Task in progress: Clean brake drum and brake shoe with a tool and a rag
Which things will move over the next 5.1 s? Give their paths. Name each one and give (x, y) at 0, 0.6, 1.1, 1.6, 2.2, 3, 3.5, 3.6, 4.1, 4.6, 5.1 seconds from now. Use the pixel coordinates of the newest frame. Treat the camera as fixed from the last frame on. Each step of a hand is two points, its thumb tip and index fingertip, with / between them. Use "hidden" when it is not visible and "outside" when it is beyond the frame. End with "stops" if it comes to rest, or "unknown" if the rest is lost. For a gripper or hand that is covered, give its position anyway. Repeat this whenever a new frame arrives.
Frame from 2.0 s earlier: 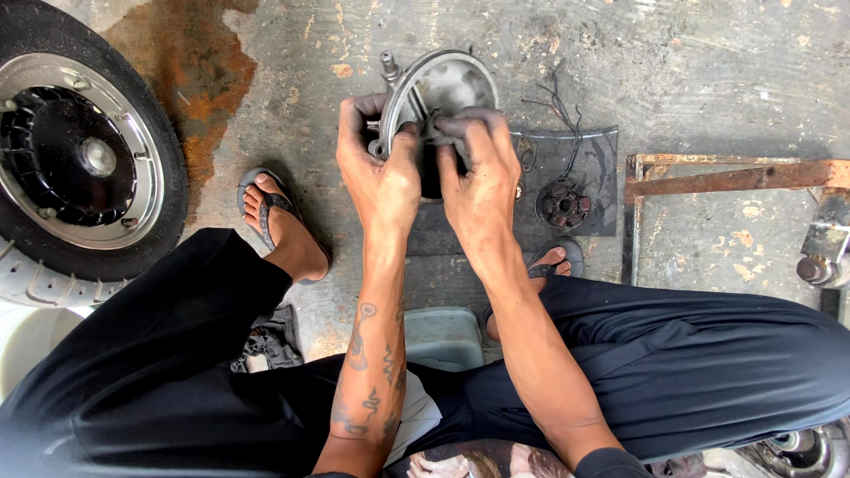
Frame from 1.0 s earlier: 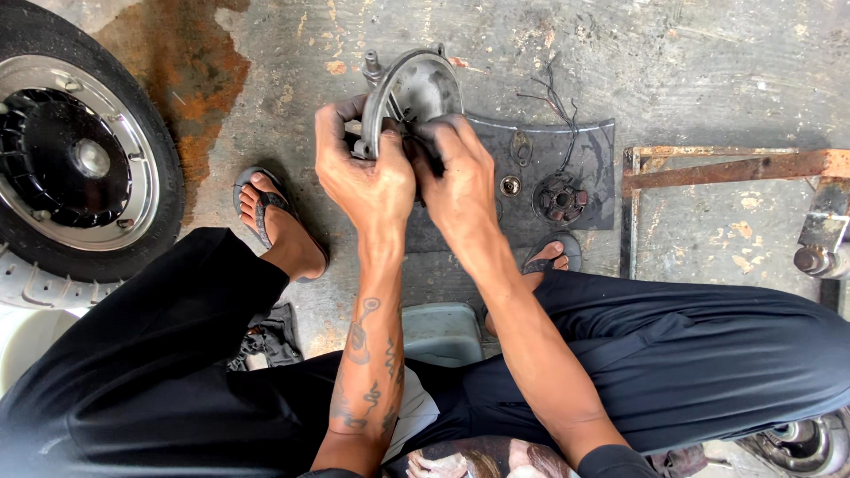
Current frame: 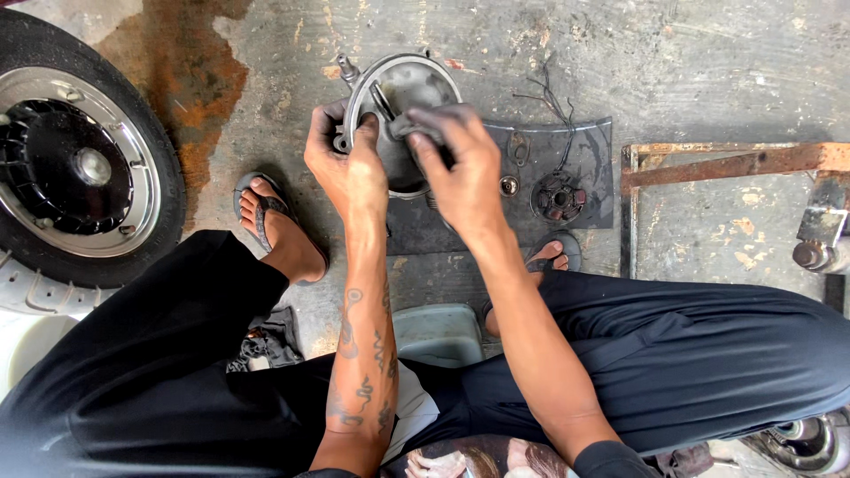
round silver metal brake drum plate: (402, 123) (374, 123) (375, 110) (382, 118) (386, 115) (403, 116) (378, 115) (372, 116) (381, 121) (385, 125) (356, 114)
dirty gray rag: (417, 129) (408, 155) (370, 144) (403, 142) (387, 151) (401, 152) (388, 153) (386, 152) (445, 182) (433, 168) (436, 170)
left hand: (370, 117)/(363, 117) (339, 118)/(334, 117) (339, 120)/(332, 118) (342, 116)/(337, 122) (344, 118)/(338, 128) (359, 116)/(355, 124) (344, 117)/(335, 119) (340, 117)/(331, 116) (337, 115)/(331, 111) (337, 123)/(331, 119) (313, 130)/(295, 114)
right hand: (414, 134)/(409, 109) (412, 156)/(401, 150) (380, 161)/(372, 158) (407, 148)/(403, 139) (394, 151)/(391, 135) (399, 147)/(396, 138) (394, 159)/(394, 147) (394, 160)/(390, 148) (445, 143)/(438, 158) (450, 154)/(434, 169) (427, 171)/(408, 134)

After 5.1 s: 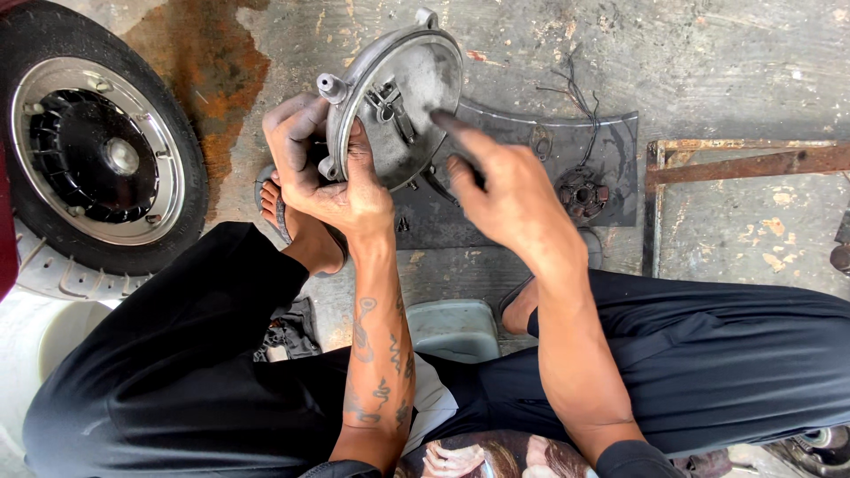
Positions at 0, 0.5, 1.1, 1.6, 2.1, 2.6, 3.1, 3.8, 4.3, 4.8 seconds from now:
round silver metal brake drum plate: (393, 109) (394, 115) (435, 122) (449, 124) (469, 126) (475, 131) (470, 128) (461, 132) (457, 135) (460, 140)
dirty gray rag: (465, 166) (443, 179) (480, 118) (476, 120) (489, 138) (491, 118) (477, 121) (460, 132) (472, 140) (482, 139)
left hand: (352, 124)/(332, 108) (349, 110)/(333, 100) (387, 110)/(378, 109) (412, 104)/(397, 100) (438, 115)/(428, 108) (449, 118)/(441, 107) (446, 123)/(438, 112) (432, 120)/(422, 113) (427, 121)/(420, 113) (433, 120)/(427, 112)
right hand: (457, 167)/(438, 129) (434, 190)/(420, 179) (465, 137)/(477, 70) (463, 128)/(485, 128) (482, 115)/(481, 109) (487, 118)/(496, 92) (471, 126)/(470, 105) (448, 144)/(450, 104) (478, 125)/(467, 101) (495, 118)/(496, 90)

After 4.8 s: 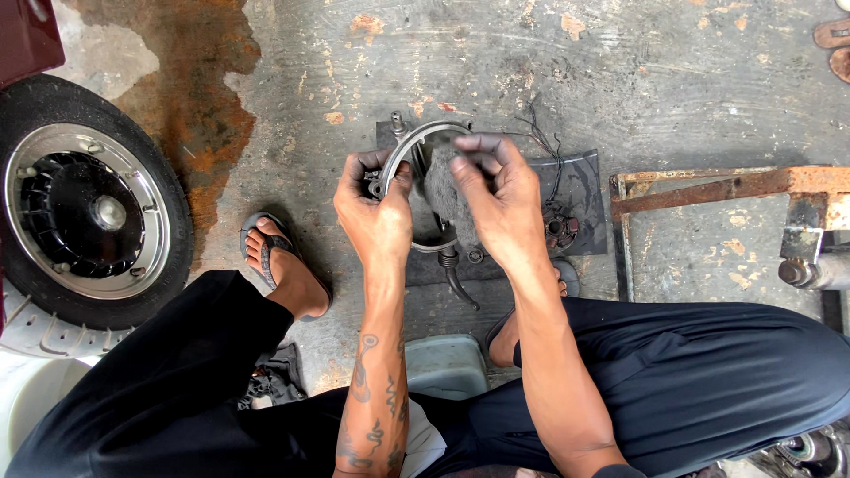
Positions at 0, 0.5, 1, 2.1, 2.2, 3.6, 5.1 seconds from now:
dirty gray rag: (448, 183) (453, 164) (455, 166) (434, 176) (440, 176) (438, 172) (437, 184)
left hand: (403, 168)/(398, 161) (416, 169)/(408, 162) (421, 171)/(411, 163) (407, 172)/(399, 165) stops
right hand: (457, 165)/(456, 141) (444, 164)/(451, 150) (446, 165)/(455, 149) (430, 180)/(423, 165) (433, 176)/(428, 163) (432, 173)/(429, 149) (424, 179)/(421, 168)

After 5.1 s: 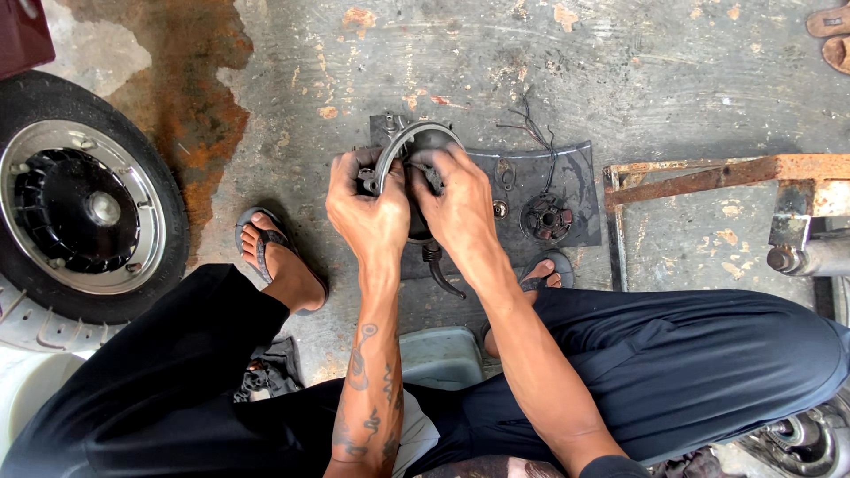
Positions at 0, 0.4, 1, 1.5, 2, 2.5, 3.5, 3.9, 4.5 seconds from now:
round silver metal brake drum plate: (420, 177) (422, 178) (422, 179) (447, 174) (443, 174) (440, 175) (449, 174) (434, 176) (429, 176)
dirty gray rag: (428, 174) (430, 165) (430, 168) (461, 160) (455, 166) (443, 171) (433, 167) (425, 198) (458, 166)
left hand: (396, 163)/(387, 162) (399, 165)/(393, 162) (400, 166)/(396, 161) (424, 160)/(414, 159) (419, 161)/(409, 159) (415, 165)/(411, 156) (413, 169)/(411, 162) (399, 170)/(394, 160) (398, 164)/(394, 159)
right hand: (415, 170)/(411, 159) (417, 157)/(416, 148) (417, 166)/(417, 156) (442, 160)/(445, 146) (439, 157)/(442, 144) (430, 164)/(430, 159) (429, 159)/(427, 148) (422, 220)/(419, 193) (455, 169)/(442, 152)

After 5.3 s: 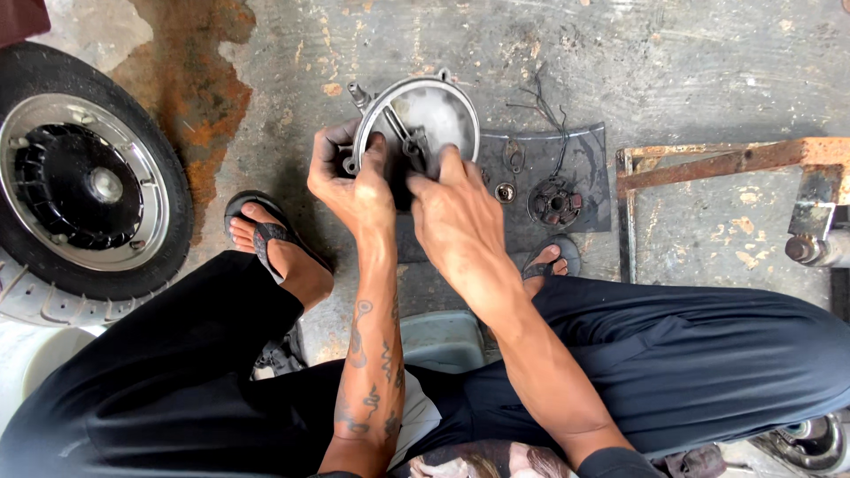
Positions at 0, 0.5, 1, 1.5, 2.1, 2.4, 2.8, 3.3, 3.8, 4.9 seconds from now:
round silver metal brake drum plate: (417, 143) (383, 140) (402, 137) (400, 148) (391, 140) (401, 141) (419, 144) stops
dirty gray rag: (404, 178) (414, 190) (366, 141) (385, 186) (460, 114) (446, 156) (431, 126) (431, 127) (434, 134) (435, 135)
left hand: (381, 137)/(369, 132) (347, 145)/(327, 139) (363, 143)/(357, 145) (363, 147)/(351, 148) (356, 135)/(344, 137) (371, 132)/(357, 135) (387, 131)/(372, 131) (389, 136)/(374, 131) (385, 139)/(372, 136) (388, 141)/(376, 139)
right hand: (427, 203)/(417, 190) (411, 209)/(402, 195) (394, 176)/(390, 141) (391, 202)/(383, 185) (489, 147)/(480, 126) (474, 147)/(461, 123) (440, 140)/(428, 105) (435, 154)/(421, 141) (469, 132)/(467, 106) (443, 131)/(439, 121)

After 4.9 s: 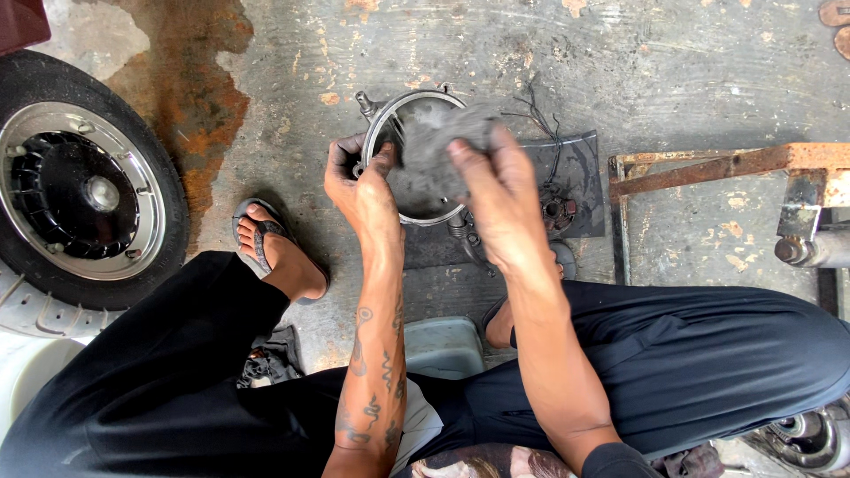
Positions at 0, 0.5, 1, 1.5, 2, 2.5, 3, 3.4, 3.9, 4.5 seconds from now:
round silver metal brake drum plate: (418, 157) (426, 155) (411, 157) (427, 160) (425, 159) (429, 161) (432, 161) (438, 164) (436, 163) (428, 153)
dirty gray rag: (442, 143) (422, 156) (471, 137) (452, 145) (445, 146) (439, 148) (450, 154) (445, 160) (428, 156) (426, 160)
left hand: (393, 149)/(382, 148) (395, 154)/(383, 146) (379, 148)/(362, 140) (398, 152)/(385, 143) (408, 151)/(393, 142) (408, 153)/(394, 144) (410, 152)/(398, 143) (415, 159)/(404, 151) (403, 160)/(397, 146) (397, 146)/(383, 140)
right hand: (450, 140)/(445, 130) (418, 173)/(430, 137) (471, 133)/(493, 124) (456, 146)/(467, 130) (430, 146)/(452, 110) (428, 147)/(436, 119) (434, 143)/(442, 121) (432, 158)/(441, 140) (426, 179)/(427, 150) (417, 162)/(418, 132)

